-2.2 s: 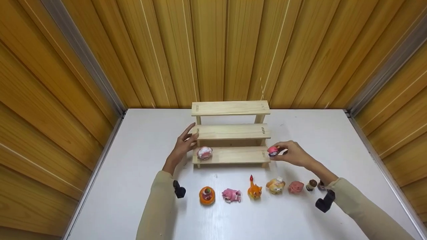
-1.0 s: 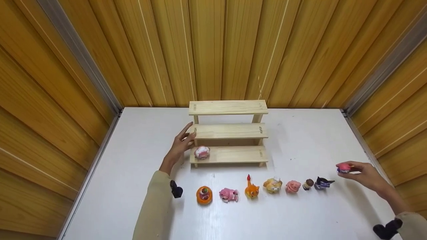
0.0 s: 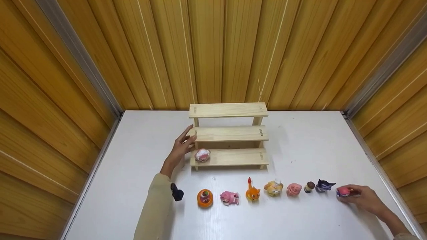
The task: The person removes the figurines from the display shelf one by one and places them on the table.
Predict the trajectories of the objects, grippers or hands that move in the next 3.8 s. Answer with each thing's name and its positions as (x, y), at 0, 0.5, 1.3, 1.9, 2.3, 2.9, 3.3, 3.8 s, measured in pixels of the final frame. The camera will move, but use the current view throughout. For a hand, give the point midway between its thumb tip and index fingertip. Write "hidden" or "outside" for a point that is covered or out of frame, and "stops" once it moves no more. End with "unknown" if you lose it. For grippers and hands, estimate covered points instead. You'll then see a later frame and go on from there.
right hand: (344, 196) (342, 197) (341, 195) (347, 194) (355, 188) (346, 164) (300, 154) (254, 155)

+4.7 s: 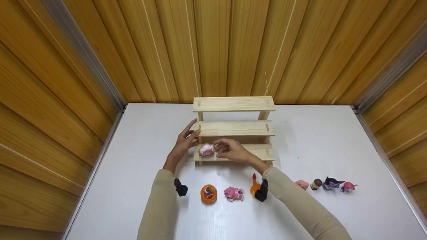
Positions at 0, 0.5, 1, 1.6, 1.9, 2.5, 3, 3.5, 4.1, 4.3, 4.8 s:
round pink and white figurine: (207, 151) (207, 150) (207, 150) (207, 151) (211, 152) (226, 155) (249, 156) (276, 150) (307, 145) (319, 145) (342, 152)
right hand: (218, 153) (211, 155) (210, 155) (210, 156) (214, 156) (229, 160) (250, 161) (276, 155) (308, 150) (320, 151) (341, 157)

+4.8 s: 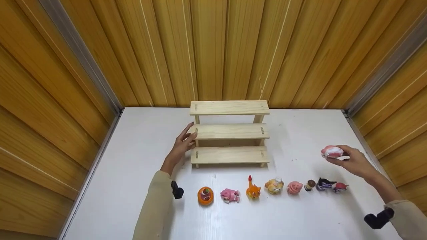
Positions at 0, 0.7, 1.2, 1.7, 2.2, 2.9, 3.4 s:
round pink and white figurine: (332, 152) (352, 160) (363, 170) (366, 181) (363, 185) stops
right hand: (332, 158) (353, 166) (364, 175) (368, 184) (364, 188) (364, 187) unknown

